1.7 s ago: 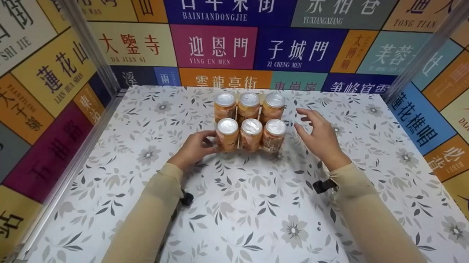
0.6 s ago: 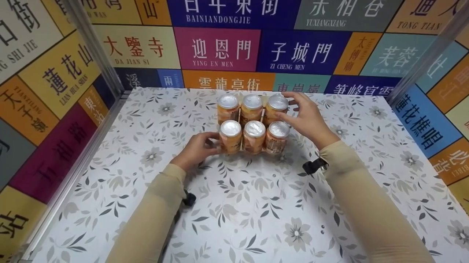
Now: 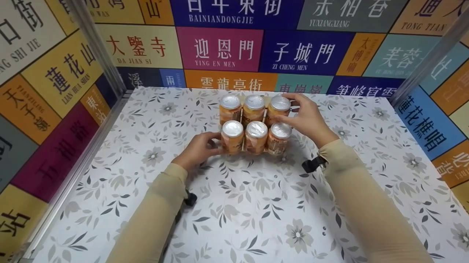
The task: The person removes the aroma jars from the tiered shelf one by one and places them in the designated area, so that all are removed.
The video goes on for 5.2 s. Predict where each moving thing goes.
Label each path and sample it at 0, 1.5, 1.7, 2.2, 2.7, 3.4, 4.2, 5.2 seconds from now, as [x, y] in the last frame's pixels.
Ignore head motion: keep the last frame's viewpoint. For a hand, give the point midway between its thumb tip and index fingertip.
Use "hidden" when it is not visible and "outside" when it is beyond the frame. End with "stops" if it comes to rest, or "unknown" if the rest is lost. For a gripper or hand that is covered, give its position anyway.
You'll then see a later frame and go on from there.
orange can with silver top: [278, 110] [304, 118] [304, 119] [302, 123] stops
right hand: [284, 103] [309, 108] [310, 111] [308, 114] [309, 109] [288, 102] [263, 104] [260, 104]

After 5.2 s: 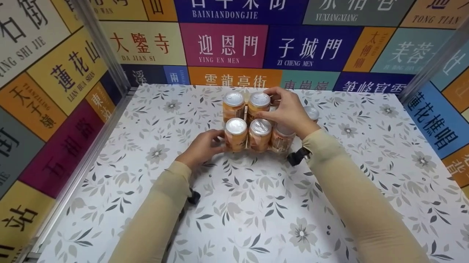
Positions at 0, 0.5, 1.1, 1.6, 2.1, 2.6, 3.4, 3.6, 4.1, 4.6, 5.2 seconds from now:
orange can with silver top: [259, 107] [262, 103] [286, 97] [323, 100] [338, 111] [333, 121] [329, 124] stops
right hand: [264, 101] [269, 97] [293, 90] [331, 92] [346, 103] [342, 113] [337, 116] [335, 110] [306, 103] [272, 99] [242, 97]

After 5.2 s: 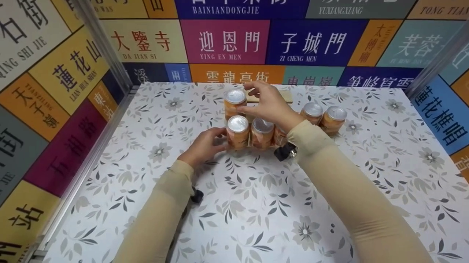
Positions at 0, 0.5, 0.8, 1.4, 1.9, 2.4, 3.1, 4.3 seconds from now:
orange can with silver top: [235, 103] [235, 103] [236, 103] [246, 97] [273, 92] [318, 91] [365, 100] [353, 125]
right hand: [244, 94] [239, 96] [238, 97] [252, 89] [280, 83] [328, 82] [374, 90] [363, 114]

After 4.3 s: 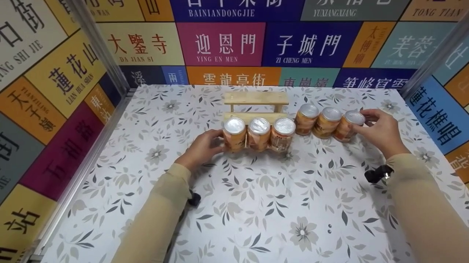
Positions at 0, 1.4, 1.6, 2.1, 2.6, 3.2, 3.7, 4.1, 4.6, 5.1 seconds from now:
orange can with silver top: [283, 134] [283, 134] [283, 134] [282, 134] [295, 135] [307, 137] stops
right hand: [358, 115] [300, 126] [293, 127] [288, 127] [302, 127] [313, 129] [312, 130] [310, 128] [293, 128] [270, 128]

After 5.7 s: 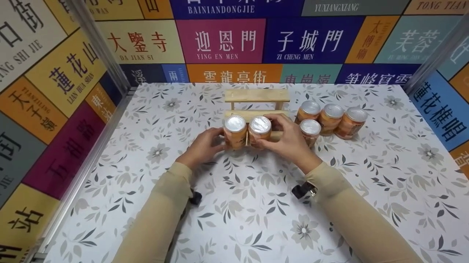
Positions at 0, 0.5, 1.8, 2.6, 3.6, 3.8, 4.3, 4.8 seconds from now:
orange can with silver top: [260, 132] [269, 138] [342, 128] [334, 139] stops
right hand: [265, 125] [274, 131] [349, 121] [343, 132] [331, 127] [319, 131] [285, 137] [256, 128]

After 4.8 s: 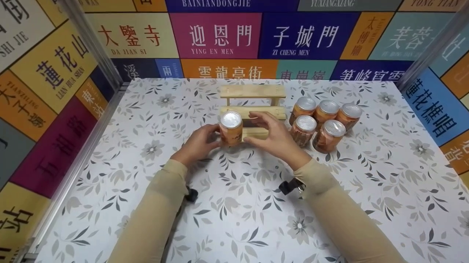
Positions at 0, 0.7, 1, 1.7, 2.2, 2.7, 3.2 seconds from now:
orange can with silver top: [231, 128] [231, 128] [233, 131] [271, 132] [312, 125] [353, 121] [368, 125]
right hand: [252, 124] [236, 120] [239, 123] [278, 124] [322, 116] [363, 112] [377, 116]

